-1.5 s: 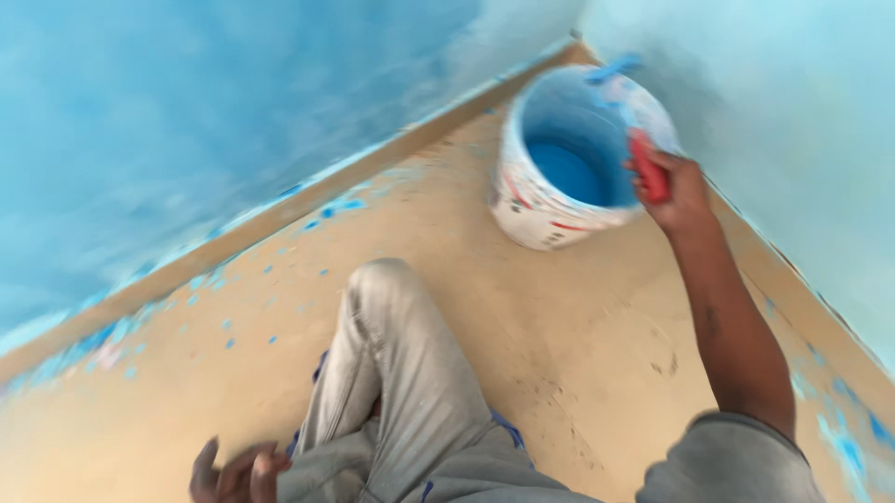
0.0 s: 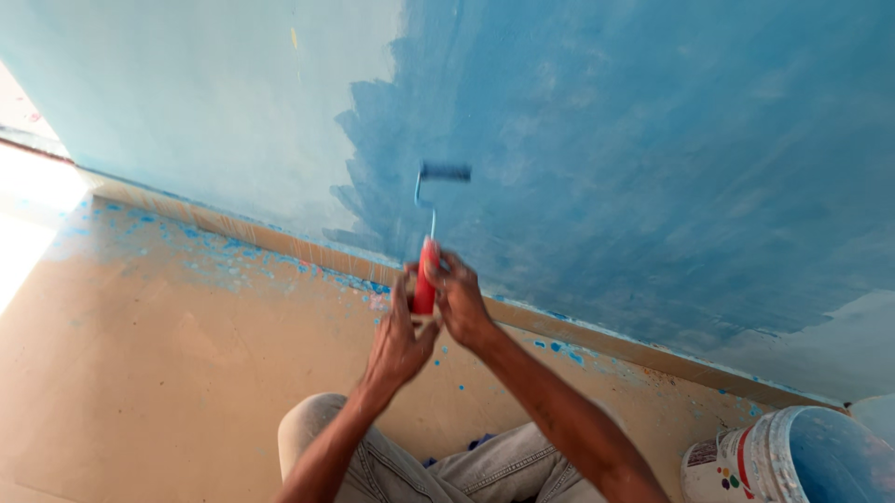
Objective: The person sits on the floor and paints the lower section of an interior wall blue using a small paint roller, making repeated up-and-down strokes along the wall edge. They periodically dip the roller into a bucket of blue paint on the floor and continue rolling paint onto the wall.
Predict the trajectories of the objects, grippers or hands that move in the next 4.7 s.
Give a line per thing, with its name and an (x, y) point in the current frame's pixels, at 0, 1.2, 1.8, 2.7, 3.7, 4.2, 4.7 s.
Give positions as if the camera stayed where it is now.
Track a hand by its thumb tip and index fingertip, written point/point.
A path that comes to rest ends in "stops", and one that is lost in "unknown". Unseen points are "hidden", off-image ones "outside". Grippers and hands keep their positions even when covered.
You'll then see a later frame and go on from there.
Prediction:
small paint roller with red handle: (432, 231) outside (385, 112) (398, 120) (304, 144) (382, 31) (351, 70)
left hand: (440, 316)/(401, 266) outside (376, 150)/(359, 120) (390, 163)/(377, 133) (289, 177)/(284, 149) (371, 72)/(355, 35) (361, 69)/(356, 56)
right hand: (432, 263)/(428, 250) outside (373, 139)/(373, 130) (386, 148)/(384, 143) (281, 151)/(279, 154) (366, 58)/(366, 60) (359, 56)/(355, 54)

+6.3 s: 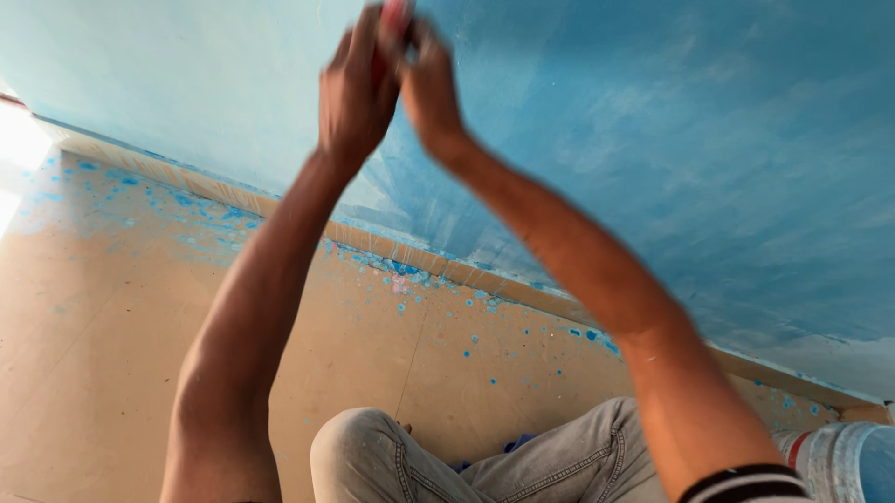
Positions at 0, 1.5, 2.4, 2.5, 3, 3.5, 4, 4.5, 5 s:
small paint roller with red handle: (394, 17) (514, 44) (526, 220) (534, 176) outside (664, 94) (634, 255) (514, 135) (492, 134)
left hand: (397, 38)/outside (523, 43)/(513, 9) (535, 250)/(512, 222) (534, 214)/(513, 184) outside (655, 162)/(631, 123) (652, 293)/(638, 277) (574, 173)/(543, 162) (546, 172)/(519, 158)
right hand: (384, 20)/(382, 9) (526, 21)/(518, 8) (510, 243)/(509, 231) (516, 209)/(514, 199) outside (642, 151)/(633, 139) (629, 286)/(629, 278) (537, 172)/(554, 173) (509, 169)/(524, 168)

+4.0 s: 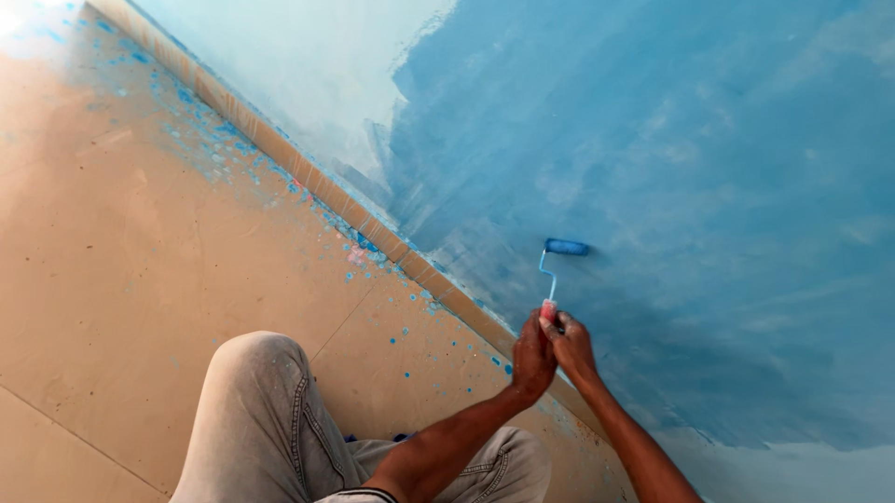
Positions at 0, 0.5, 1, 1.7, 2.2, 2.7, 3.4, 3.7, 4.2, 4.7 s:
small paint roller with red handle: (552, 285) (485, 131) (468, 124) (484, 188) (374, 52) (461, 214) (359, 82) (405, 167) (424, 206) (344, 100)
left hand: (555, 321)/(549, 305) (524, 182)/(502, 165) (501, 174)/(484, 155) (512, 232)/(499, 210) (414, 90)/(405, 81) (476, 253)/(470, 234) (386, 112)/(386, 107) (433, 200)/(423, 183) (442, 238)/(432, 220) (368, 123)/(370, 121)
right hand: (539, 312)/(542, 307) (494, 171)/(508, 181) (471, 161)/(485, 168) (491, 226)/(505, 234) (381, 89)/(400, 101) (456, 244)/(468, 250) (358, 114)/(375, 122) (404, 197)/(420, 199) (421, 232)/(434, 234) (343, 130)/(360, 135)

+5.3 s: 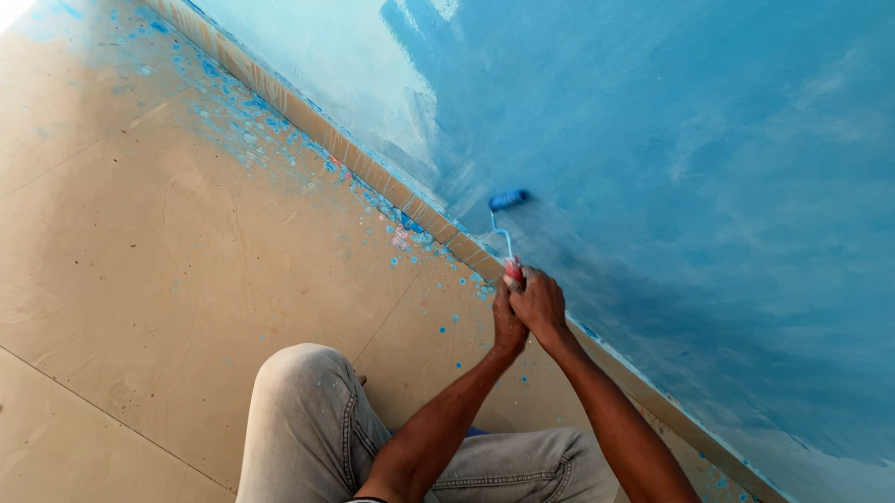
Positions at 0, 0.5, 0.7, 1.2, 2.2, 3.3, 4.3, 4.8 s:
small paint roller with red handle: (508, 243) (392, 91) (425, 139) (467, 229) (389, 152) outside outside (467, 76)
left hand: (525, 274)/(521, 252) (420, 111)/(420, 106) (453, 167)/(439, 147) (481, 259)/(466, 234) (394, 182)/(385, 151) (410, 44)/outside (416, 6)/outside (416, 123)/(429, 75)
right hand: (501, 271)/(516, 270) (388, 122)/(408, 126) (419, 164)/(437, 171) (448, 245)/(459, 242) (360, 159)/(371, 159) (385, 8)/(391, 13) outside (423, 97)/(413, 91)

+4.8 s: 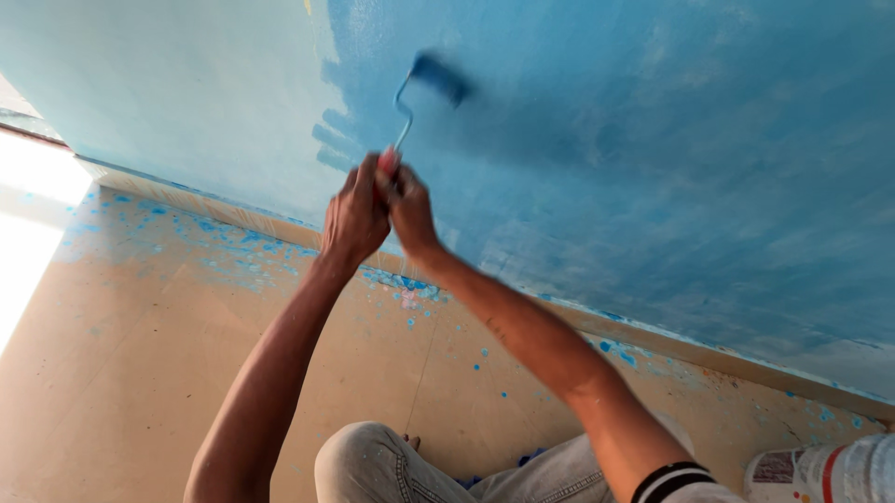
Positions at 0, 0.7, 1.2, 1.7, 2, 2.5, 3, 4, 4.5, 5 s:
small paint roller with red handle: (404, 133) (444, 135) (880, 493) outside outside outside outside outside outside outside
left hand: (380, 185)/(374, 145) (450, 198)/(435, 168) outside/(697, 483) outside outside/(590, 498) outside/(516, 467) (548, 502)/(520, 461) outside outside outside
right hand: (375, 163)/(368, 162) (424, 178)/(420, 182) outside/(815, 501) outside outside outside outside outside outside outside

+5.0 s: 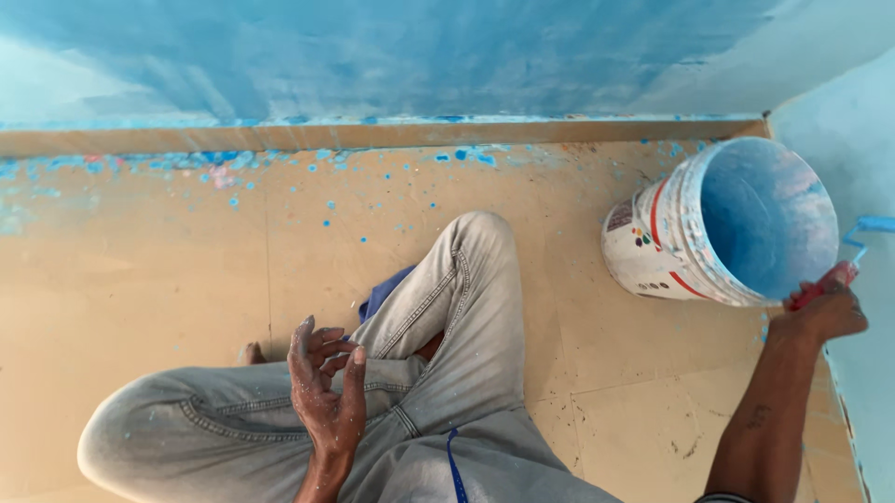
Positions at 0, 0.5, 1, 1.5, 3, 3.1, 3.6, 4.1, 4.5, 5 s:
small paint roller with red handle: (853, 260) (636, 172) (366, 163) (396, 114) (351, 103) (318, 103) (10, 123) (147, 118) (316, 113) (218, 84)
left hand: (359, 352)/(310, 321) (462, 262)/(429, 220) (375, 208)/(353, 169) (378, 144)/(375, 108) (318, 128)/(324, 95) (284, 131)/(288, 97) (8, 167)/outside (187, 129)/(166, 131) (326, 113)/(308, 111) (242, 68)/(221, 81)
right hand: (849, 267)/(834, 268) (605, 201)/(599, 183) (360, 195)/(345, 182) (353, 252)/(359, 228) (346, 255)/(353, 234) (348, 255)/(355, 236) (341, 254)/(349, 236) (329, 211)/(329, 192) (368, 136)/(362, 128) (271, 107)/(281, 90)

